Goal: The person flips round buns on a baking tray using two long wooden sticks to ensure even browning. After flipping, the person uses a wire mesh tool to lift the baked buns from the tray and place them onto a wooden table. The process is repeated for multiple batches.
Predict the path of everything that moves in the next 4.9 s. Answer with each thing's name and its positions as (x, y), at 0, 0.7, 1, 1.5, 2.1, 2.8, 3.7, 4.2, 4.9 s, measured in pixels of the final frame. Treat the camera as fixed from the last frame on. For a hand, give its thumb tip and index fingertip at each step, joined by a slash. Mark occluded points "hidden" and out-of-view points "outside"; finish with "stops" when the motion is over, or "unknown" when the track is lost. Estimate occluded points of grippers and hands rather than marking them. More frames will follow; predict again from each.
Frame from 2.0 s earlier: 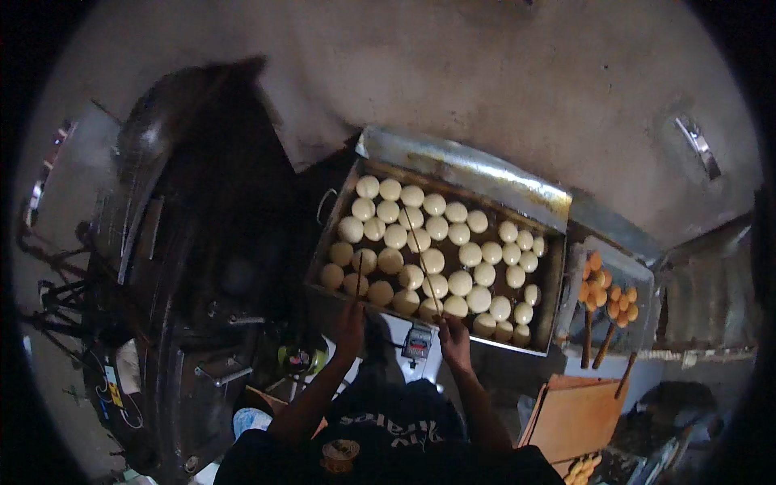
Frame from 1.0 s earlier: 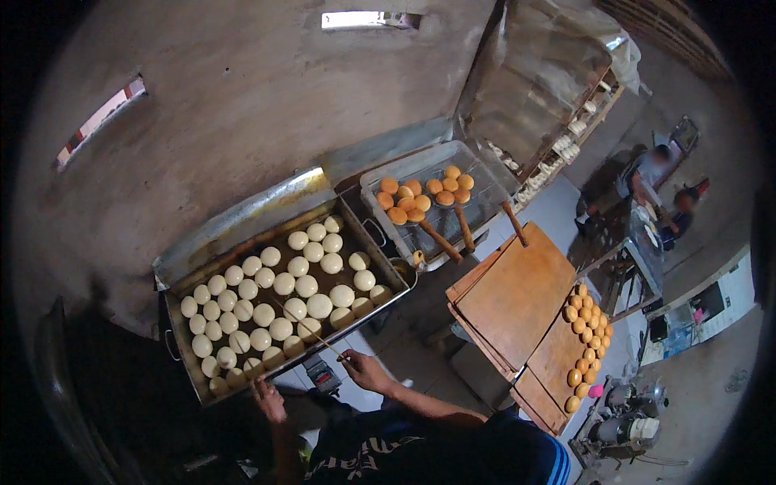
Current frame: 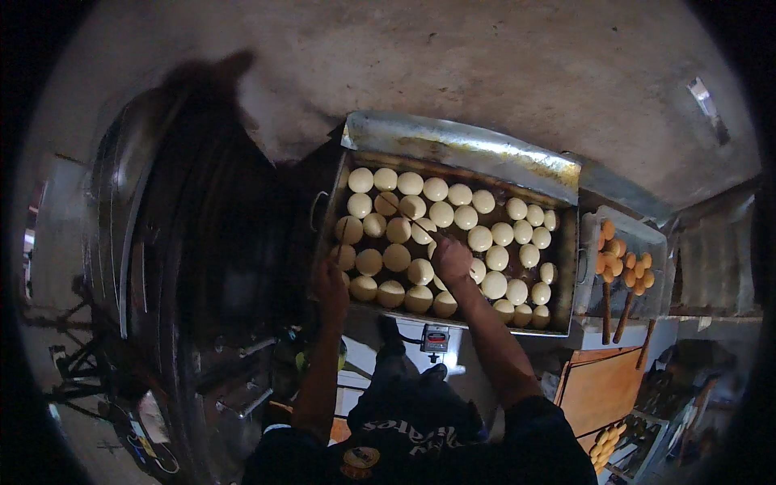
long wooden stick: (343, 236) (343, 213) (343, 213) (332, 226) (337, 231) (384, 249) (378, 229) (382, 244) (403, 243)
long wooden stick: (410, 219) (405, 224) (412, 228) (397, 204) (394, 217) (384, 249) (367, 279) (378, 266) (405, 274)
left hand: (334, 265)/(333, 258) (338, 231)/(338, 225) (335, 239)/(334, 230) (327, 252)/(324, 245) (329, 257)/(331, 251) (396, 262)/(400, 261) (375, 253)/(380, 251) (384, 259)/(389, 258) (411, 268)/(412, 269)
right hand: (438, 245)/(440, 244) (436, 263)/(430, 247) (442, 271)/(437, 252) (422, 244)/(420, 227) (417, 249)/(412, 237) (434, 322)/(435, 309) (421, 356)/(422, 361) (439, 380)/(442, 379) (492, 430)/(497, 427)

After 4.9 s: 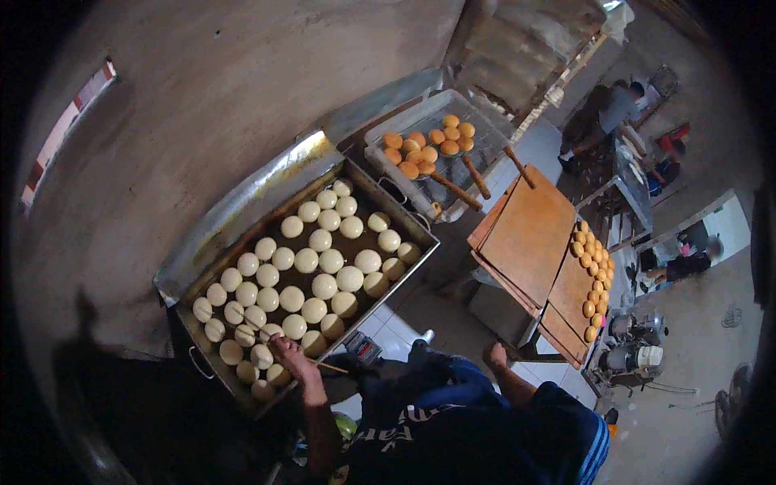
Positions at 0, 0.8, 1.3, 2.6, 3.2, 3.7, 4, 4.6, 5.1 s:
long wooden stick: (252, 327) (286, 294) (396, 226) (558, 266) (464, 244) (424, 218) (433, 195) (507, 238) (508, 249)
long wooden stick: (276, 343) (300, 313) (402, 251) (553, 272) (470, 265) (424, 224) (433, 209) (502, 235) (500, 257)
wire strainer with wooden handle: (434, 177) (425, 176) (481, 194) (629, 303) (477, 190) (441, 173) stops
wire strainer with wooden handle: (466, 159) (466, 159) (466, 159) (466, 159) (466, 159) (463, 159) (476, 151) (576, 281) (580, 285)
batch of about nine golden buns: (410, 154) (403, 155) (466, 155) (577, 274) stops
batch of six golden buns: (452, 136) (452, 136) (452, 136) (452, 136) (452, 136) (446, 137) (459, 126) (563, 253) (556, 260)
left hand: (274, 336)/(278, 335) (300, 318)/(309, 305) (406, 247)/(405, 245) (558, 278)/(554, 282) (474, 254)/(468, 256) (434, 229)/(432, 232) (441, 210)/(438, 212) (505, 249)/(503, 250) (508, 258)/(504, 259)
right hand: (486, 348)/(488, 342) (440, 206)/(439, 201) (488, 239)/(488, 234) (618, 336)/(623, 331) (497, 221)/(495, 213) (463, 191)/(471, 188) (473, 186)/(477, 188) (556, 327)/(560, 328) (566, 326)/(572, 329)

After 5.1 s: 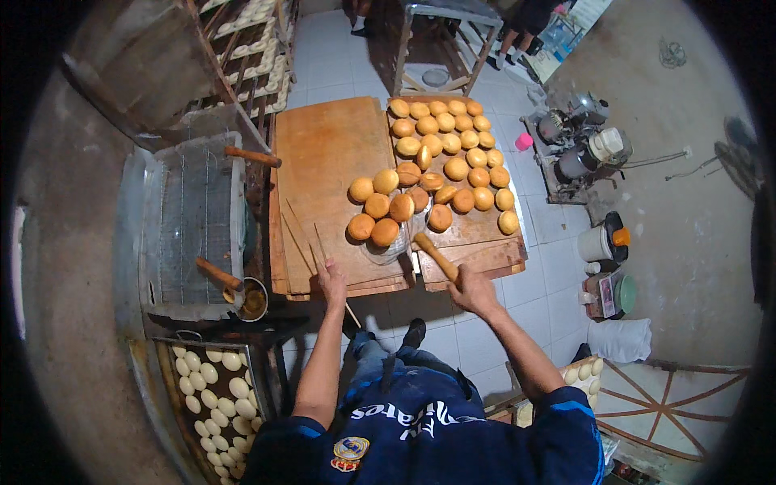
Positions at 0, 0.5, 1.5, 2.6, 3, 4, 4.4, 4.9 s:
long wooden stick: (321, 249) (302, 257) hidden hidden outside outside outside outside
long wooden stick: (320, 267) (306, 272) (261, 381) (339, 318) (284, 395) (232, 471) (248, 472) (239, 479)
wire strainer with wooden handle: (421, 239) (436, 204) (203, 244) stops
left hand: (328, 262)/(329, 259) (312, 270)/(313, 268) (244, 374)/(243, 371) (323, 420)/(322, 416) (337, 483)/(333, 481) outside outside outside
right hand: (451, 286)/(464, 279) (489, 265)/(498, 252) (254, 245)/(261, 234) (377, 317)/(373, 314) (313, 382)/(308, 383) (241, 458)/(236, 456) (258, 457)/(250, 456) (248, 464)/(242, 466)

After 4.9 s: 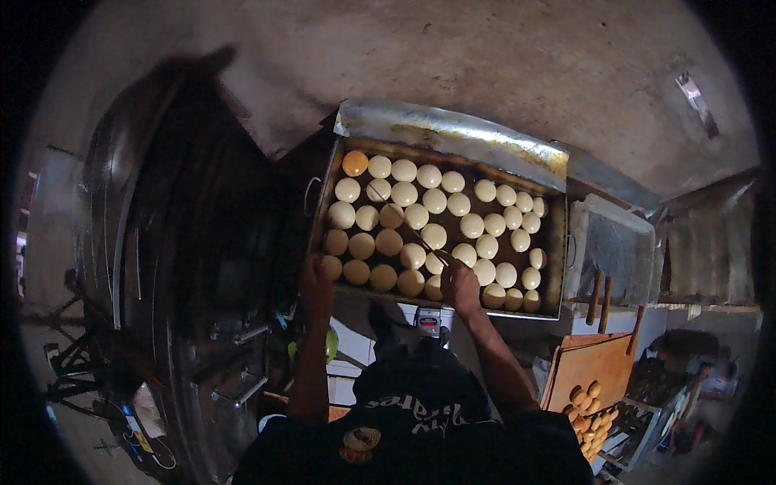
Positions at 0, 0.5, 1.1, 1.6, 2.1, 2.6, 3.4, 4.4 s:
long wooden stick: (323, 238) (329, 242) (312, 237) (319, 238) (315, 241) (322, 246) (335, 245) (336, 248)
long wooden stick: (410, 227) (406, 220) (406, 222) (421, 243) (403, 193) (388, 212) (394, 225) (393, 230)
left hand: (319, 265)/(318, 256) (324, 267)/(321, 256) (314, 258)/(315, 250) (318, 263)/(317, 254) (321, 265)/(319, 260) (314, 274)/(316, 268) (325, 271)/(326, 263) (326, 278)/(329, 270)
right hand: (448, 268)/(441, 253) (441, 255)/(435, 242) (443, 258)/(437, 245) (457, 280)/(452, 266) (426, 232)/(427, 223) (409, 238)/(403, 228) (420, 258)/(414, 242) (417, 256)/(409, 239)

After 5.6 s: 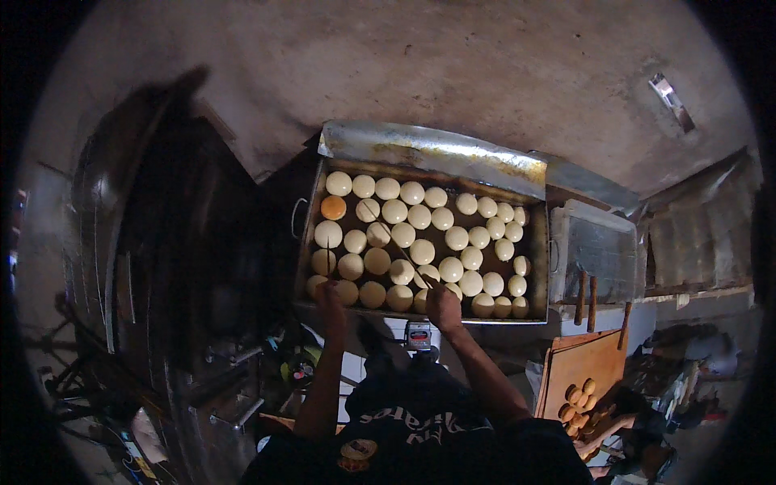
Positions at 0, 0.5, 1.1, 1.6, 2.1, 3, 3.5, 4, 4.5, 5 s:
long wooden stick: (327, 261) (314, 282) (330, 259) (364, 229) (346, 296) (433, 308) (415, 297) (393, 285) (424, 281) (432, 303)
long wooden stick: (398, 247) (383, 245) (400, 244) (415, 257) (468, 291) (436, 333) (386, 323) (405, 303) (413, 291) (437, 335)
left hand: (330, 287)/(335, 284) (314, 309)/(313, 303) (330, 283)/(329, 278) (357, 248)/(365, 247) (343, 318)/(349, 314) (430, 337)/(422, 330) (387, 314)/(384, 303) (413, 297)/(400, 287) (431, 304)/(412, 289) (441, 317)/(435, 311)
right hand: (430, 292)/(428, 282) (411, 268)/(399, 256) (435, 290)/(430, 272) (439, 297)/(437, 284) (479, 332)/(480, 323) (462, 362)/(455, 360) (483, 361)/(477, 367) (474, 408)/(474, 411) (484, 405)/(482, 408) (503, 365)/(499, 365)

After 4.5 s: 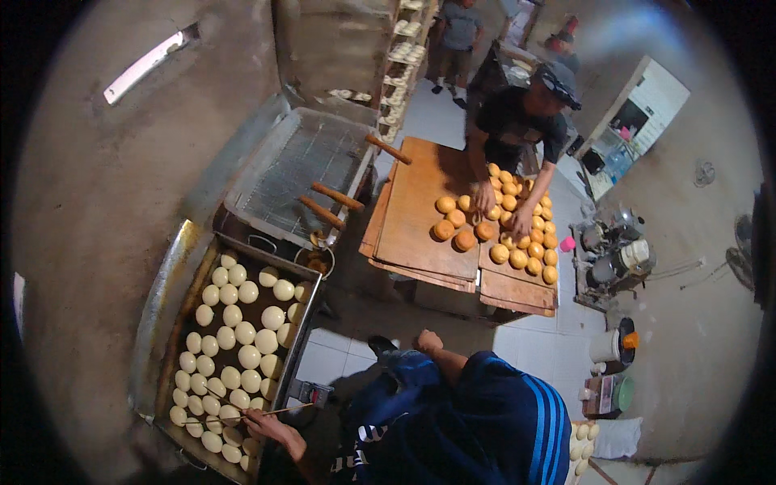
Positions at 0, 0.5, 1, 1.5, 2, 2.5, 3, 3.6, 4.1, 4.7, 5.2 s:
long wooden stick: (230, 406) (251, 405) (273, 402) (273, 429) (273, 426) (274, 422) (272, 423) (270, 415) (269, 420) (268, 420) (268, 439)
long wooden stick: (236, 418) (284, 407) (262, 400) (300, 361) (298, 357) (297, 356) (291, 354) (291, 353) (287, 357) (291, 351) (269, 350)
left hand: (246, 412)/(242, 412) (264, 402)/(264, 400) (287, 404)/(289, 404) (296, 437)/(297, 436) (285, 434)/(301, 431) (287, 432)/(301, 430) (285, 432)/(298, 429) (283, 425)/(298, 424) (282, 427)/(297, 428) (282, 424)/(293, 426) (285, 439)/(286, 439)
right hand: (416, 339)/(422, 337) (361, 325)/(363, 326) (312, 395)/(316, 395) (345, 366)/(355, 363) (342, 370)/(357, 367) (340, 366)/(358, 366) (333, 363)/(352, 363) (329, 362)/(349, 360) (329, 363)/(347, 361) (329, 349)/(349, 350) (323, 351)/(320, 353)

